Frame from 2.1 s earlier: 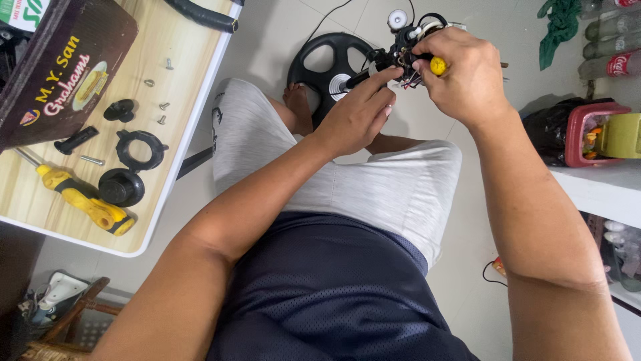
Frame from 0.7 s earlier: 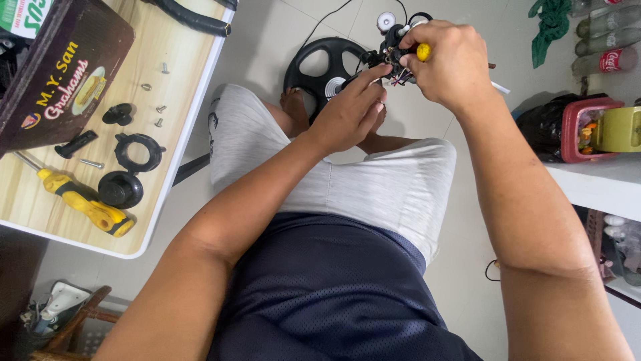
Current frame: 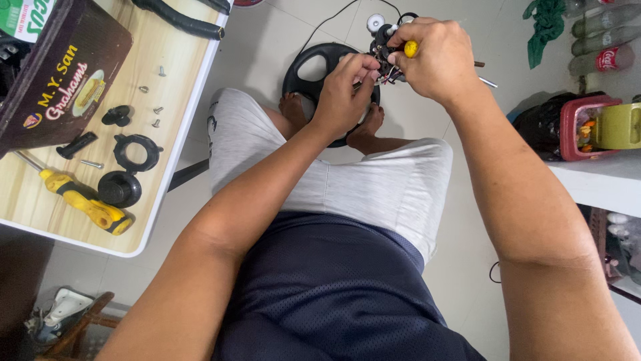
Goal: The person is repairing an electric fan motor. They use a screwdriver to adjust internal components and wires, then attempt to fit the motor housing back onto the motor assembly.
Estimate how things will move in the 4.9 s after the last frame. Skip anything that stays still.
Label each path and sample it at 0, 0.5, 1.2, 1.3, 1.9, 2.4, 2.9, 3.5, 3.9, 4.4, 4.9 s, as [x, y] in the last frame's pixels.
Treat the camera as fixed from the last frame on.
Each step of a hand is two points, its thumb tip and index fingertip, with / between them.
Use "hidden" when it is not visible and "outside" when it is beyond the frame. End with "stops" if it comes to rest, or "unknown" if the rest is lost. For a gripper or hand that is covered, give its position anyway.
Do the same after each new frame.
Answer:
left hand: [376, 74]/[377, 64] [376, 73]/[376, 64] [381, 73]/[391, 60] [381, 74]/[391, 62] [382, 73]/[388, 70] [383, 77]/[390, 67] [391, 72]/[394, 63] [394, 72]/[390, 62] [394, 75]/[382, 58] [391, 75]/[383, 61] [398, 73]/[395, 60]
right hand: [390, 58]/[396, 42] [401, 59]/[396, 48] [400, 58]/[396, 47] [401, 58]/[397, 47] [405, 57]/[397, 45] [399, 58]/[398, 46] [402, 55]/[399, 44] [395, 64]/[400, 44] [394, 69]/[402, 45] [392, 74]/[404, 47] [393, 67]/[406, 43]

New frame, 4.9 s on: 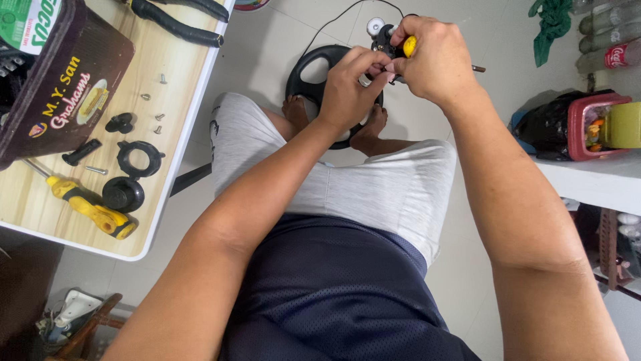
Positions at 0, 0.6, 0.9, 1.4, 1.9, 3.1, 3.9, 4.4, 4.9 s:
yellow and black screwdriver: [409, 46] [478, 41] [473, 39] [450, 32] [420, 31] [427, 24] [433, 31] [437, 35] hidden
electric fan with exposed motor: [393, 52] [404, 52] [402, 54] [402, 54] [398, 57] [400, 60] stops
left hand: [392, 74]/[389, 60] [383, 68]/[379, 61] [382, 69]/[378, 60] [383, 69]/[377, 58] [384, 74]/[377, 66] [388, 74]/[383, 43] stops
right hand: [388, 68]/[400, 44] [474, 34]/[494, 2] [487, 32]/[519, 13] [458, 27]/[484, 3] [414, 32]/[426, 10] [422, 43]/outside [433, 33]/outside [450, 39]/[474, 2] unknown

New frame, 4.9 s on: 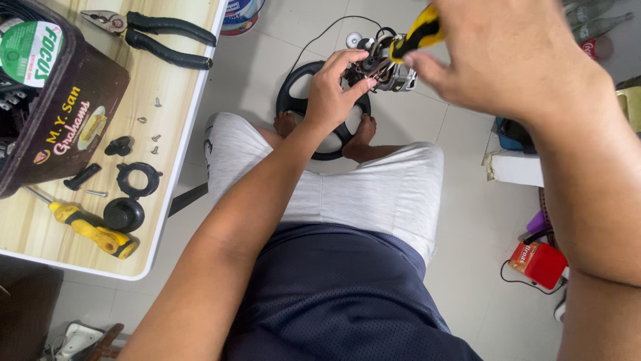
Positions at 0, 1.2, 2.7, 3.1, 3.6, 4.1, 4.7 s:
yellow and black screwdriver: hidden [408, 41] [508, 72] [485, 73] [362, 95] [400, 132] [285, 121]
left hand: [374, 81]/[365, 55] [370, 90]/[363, 54] [377, 115]/[371, 77] [360, 117]/[360, 92] [153, 96]/[148, 86] [121, 75]/[124, 65] [147, 109]/[159, 101]

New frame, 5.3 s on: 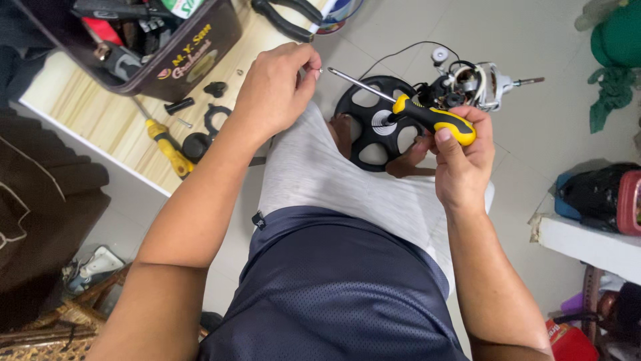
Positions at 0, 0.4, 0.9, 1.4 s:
yellow and black screwdriver: [421, 115] [435, 120] [522, 149] [549, 63]
small silver screw: [319, 70] [344, 70] [422, 109] hidden
left hand: [315, 73]/[315, 67] [338, 72]/[338, 67] [414, 104]/[413, 102] [450, 87]/[451, 85]
right hand: [441, 129]/[453, 112] [456, 139]/[470, 122] [543, 163]/[564, 149] [578, 63]/[587, 68]

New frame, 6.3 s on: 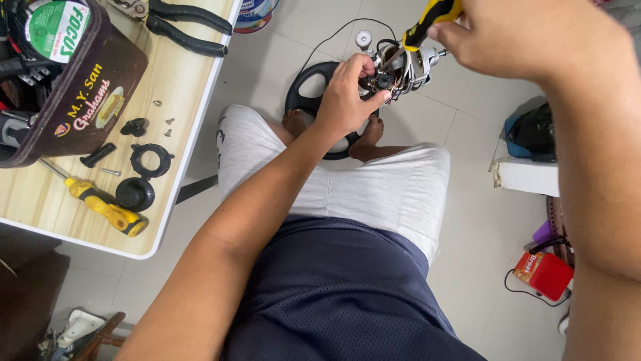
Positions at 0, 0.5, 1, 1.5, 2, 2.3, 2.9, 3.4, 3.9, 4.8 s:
yellow and black screwdriver: [422, 27] [422, 38] [421, 37] [421, 36] [415, 35] [410, 36] [416, 36] [411, 36] [405, 38] [442, 62]
left hand: [388, 95]/[372, 70] [387, 96]/[371, 70] [387, 97]/[372, 70] [387, 98]/[371, 66] [387, 101]/[377, 64] [383, 97]/[375, 59] [386, 109]/[374, 64] [384, 104]/[373, 61] stops

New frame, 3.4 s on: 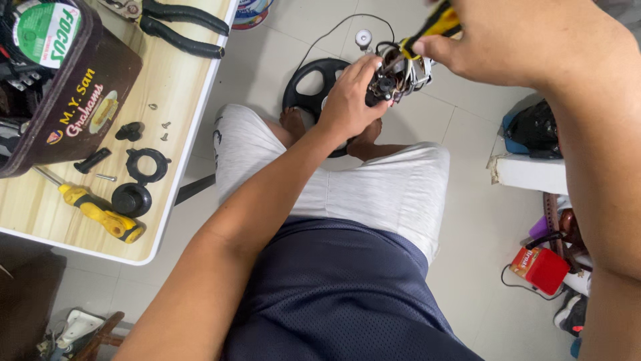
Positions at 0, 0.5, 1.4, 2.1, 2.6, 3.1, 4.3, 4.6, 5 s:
yellow and black screwdriver: [423, 33] [416, 35] [455, 61] [450, 59] [450, 56] [453, 57] [435, 60] [565, 60] [514, 163]
left hand: [388, 101]/[378, 57] [386, 100]/[379, 54] [386, 98]/[379, 52] [386, 98]/[379, 52] [387, 99]/[379, 52] [387, 99]/[379, 52] [387, 98]/[380, 52] [389, 106]/[381, 48] [395, 83]/[391, 60]
right hand: [426, 43]/[449, 17] [410, 38]/[435, 18] [465, 65]/[475, 37] [458, 59]/[465, 31] [461, 56]/[467, 28] [463, 55]/[469, 29] [430, 63]/[454, 39] [593, 75]/[594, 60] [528, 172]/[512, 160]

